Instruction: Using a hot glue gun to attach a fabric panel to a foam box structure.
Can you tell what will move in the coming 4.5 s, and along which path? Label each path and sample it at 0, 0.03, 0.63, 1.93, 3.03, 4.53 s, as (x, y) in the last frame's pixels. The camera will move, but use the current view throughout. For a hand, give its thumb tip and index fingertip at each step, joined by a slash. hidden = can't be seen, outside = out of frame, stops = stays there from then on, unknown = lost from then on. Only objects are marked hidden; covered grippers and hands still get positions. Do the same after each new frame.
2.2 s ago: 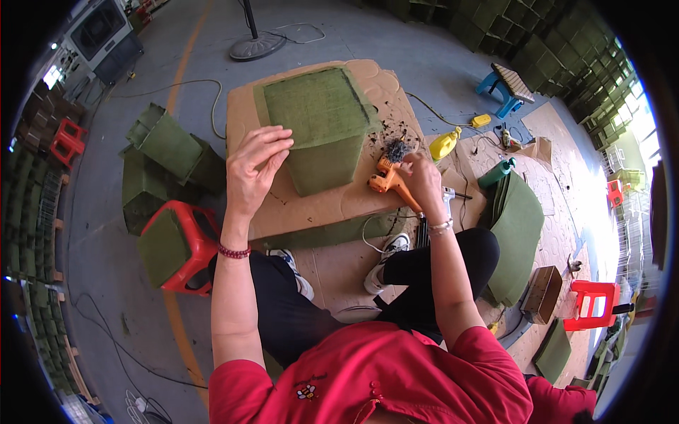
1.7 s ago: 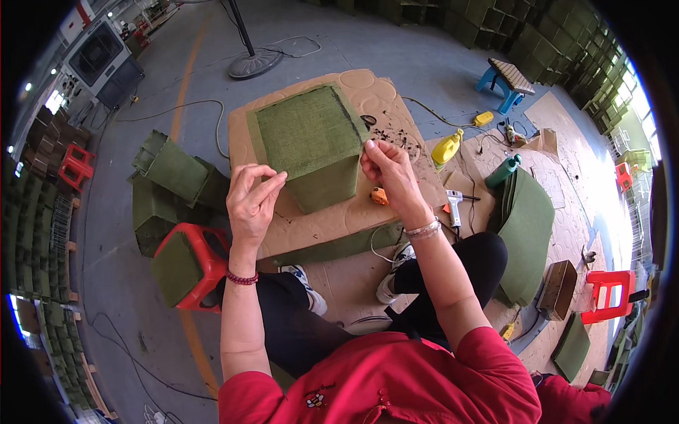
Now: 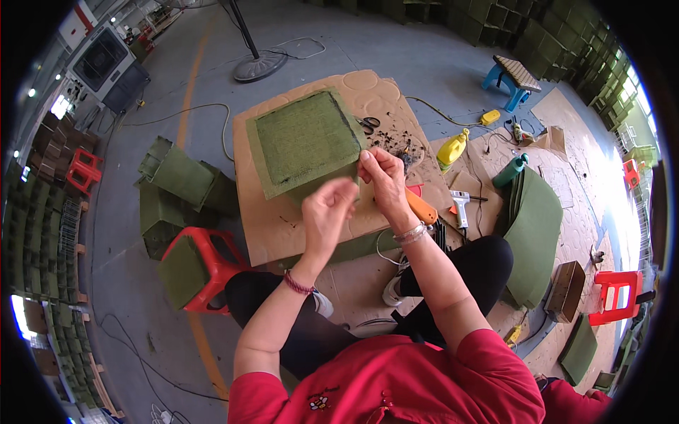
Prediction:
left hand: (358, 194)/(351, 181) (352, 186)/(350, 177) (349, 162)/(359, 174) (271, 189)/(299, 193) (263, 181)/(273, 198) (263, 182)/(278, 195)
right hand: (365, 152)/(360, 168) (364, 153)/(359, 169) (364, 156)/(359, 170) (367, 134)/(361, 147) (367, 125)/(361, 144) (357, 156)/(350, 166)

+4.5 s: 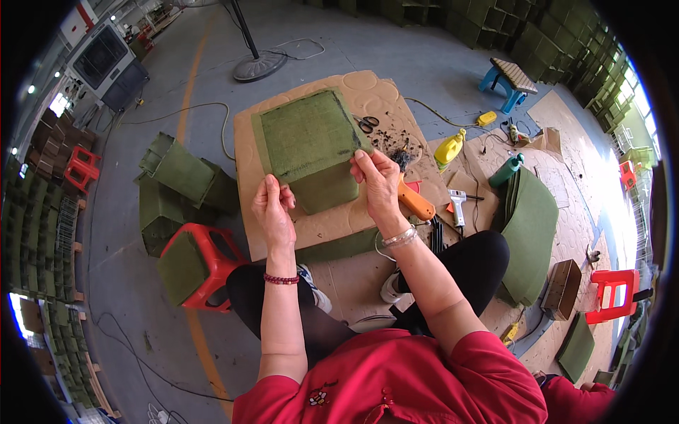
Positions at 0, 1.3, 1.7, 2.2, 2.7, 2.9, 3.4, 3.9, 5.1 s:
left hand: (267, 177)/(281, 189) (273, 178)/(287, 185) (270, 175)/(287, 189) (271, 175)/(288, 189) (273, 176)/(288, 192) (271, 178)/(285, 193) (257, 130)/(260, 158) (259, 138)/(266, 158) (255, 143)/(266, 152)
right hand: (358, 152)/(351, 161) (327, 165)/(324, 176) (333, 160)/(328, 172) (312, 171)/(311, 181) (375, 115)/(366, 128) (350, 98)/(342, 110) (346, 101)/(339, 110) (346, 109)/(336, 117) (331, 88)/(322, 103)

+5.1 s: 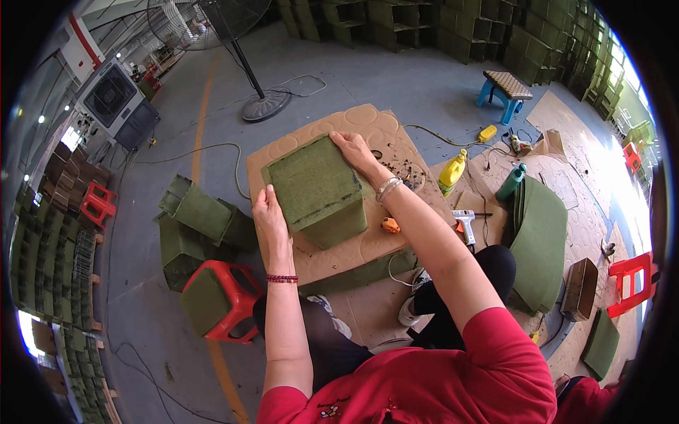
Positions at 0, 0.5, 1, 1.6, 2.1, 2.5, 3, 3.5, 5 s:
left hand: (268, 186)/(279, 193) (270, 184)/(280, 192) (267, 186)/(278, 192) (267, 185)/(278, 191) (267, 186)/(277, 201) (258, 193)/(273, 204) (295, 222)/(306, 232) (291, 223)/(299, 230) unknown
right hand: (332, 129)/(326, 143) (317, 120)/(322, 118) (339, 132)/(335, 142) (354, 164)/(348, 154) (361, 189)/(355, 163) (363, 183)/(362, 160) (347, 193)/(342, 199) (352, 193)/(347, 197) (330, 148)/(346, 119)

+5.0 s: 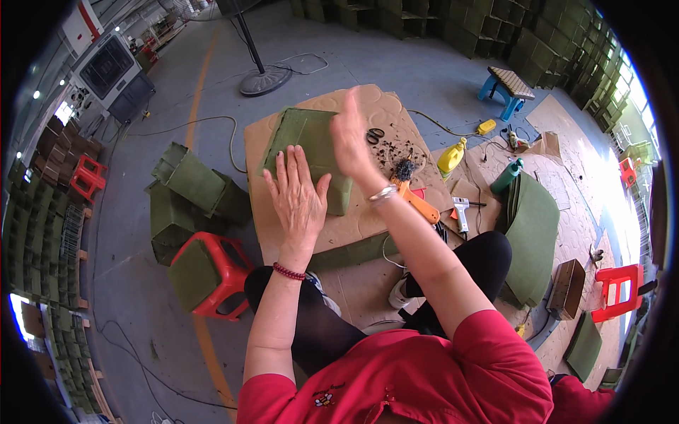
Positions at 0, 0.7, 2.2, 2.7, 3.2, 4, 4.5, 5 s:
orange hot glue gun: (407, 193) (407, 193) (400, 190) (415, 181) (392, 209) (361, 213) (367, 209) (361, 211)
right hand: (341, 117)/(357, 92) (357, 137)/(369, 115) (406, 206)/(408, 192) (419, 194)/(424, 185) (391, 225)/(377, 215) (345, 234)/(340, 222) (352, 229)/(350, 220) (349, 232)/(346, 223)

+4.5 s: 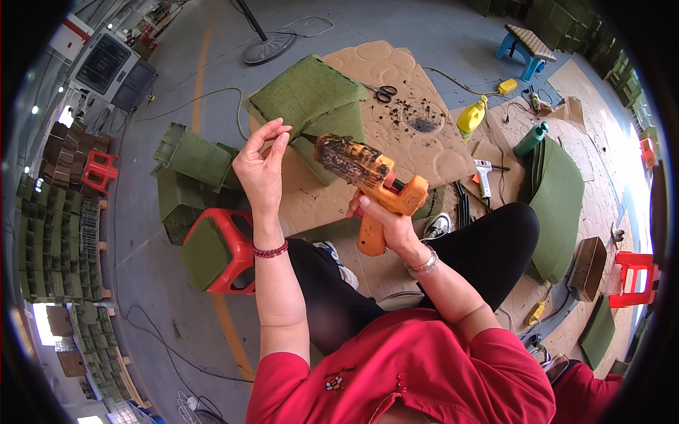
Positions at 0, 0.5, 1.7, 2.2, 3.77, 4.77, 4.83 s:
green box with fabric panel: (310, 108) (310, 110) (311, 112) (311, 111) (313, 116) (305, 124) (305, 124)
orange hot glue gun: (371, 180) (366, 183) (391, 168) (393, 164) (394, 154) (380, 162) (378, 165)
left hand: (284, 133)/(280, 120) (285, 132)/(281, 119) (290, 131)/(286, 116) (292, 130)/(289, 115) (309, 104)/(301, 99) stops
right hand: (361, 200)/(359, 188) (357, 203)/(354, 193) (382, 180)/(378, 170) (389, 175)/(382, 172) (411, 147)/(401, 152) (412, 151)/(401, 156) (410, 154)/(399, 159)

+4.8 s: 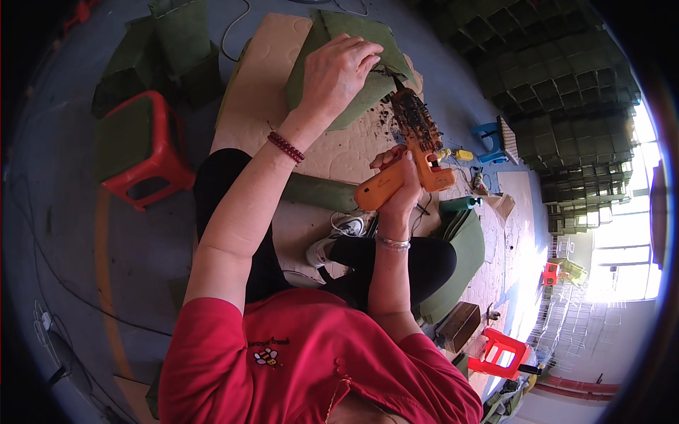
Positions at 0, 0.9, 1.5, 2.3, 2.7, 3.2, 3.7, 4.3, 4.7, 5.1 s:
green box with fabric panel: (346, 69) (339, 78) (344, 76) (359, 67) (349, 64) (355, 58) (352, 58) stops
orange hot glue gun: (415, 144) (411, 151) (411, 149) (400, 153) (469, 145) stops
left hand: (379, 58)/(378, 50) (379, 57)/(380, 51) (378, 64)/(378, 54) (339, 104)/(315, 106) (305, 83)/(290, 88) (354, 75)/(353, 89) (363, 79)/(363, 89) stops
right hand: (409, 153)/(394, 151) (423, 148)/(408, 148) (416, 155)/(404, 152) (380, 166)/(398, 161) (423, 96)/(394, 105) (401, 83)/(389, 89) (393, 87)/(384, 94) (391, 86)/(383, 93) (388, 87)/(376, 93) (384, 86)/(376, 91)

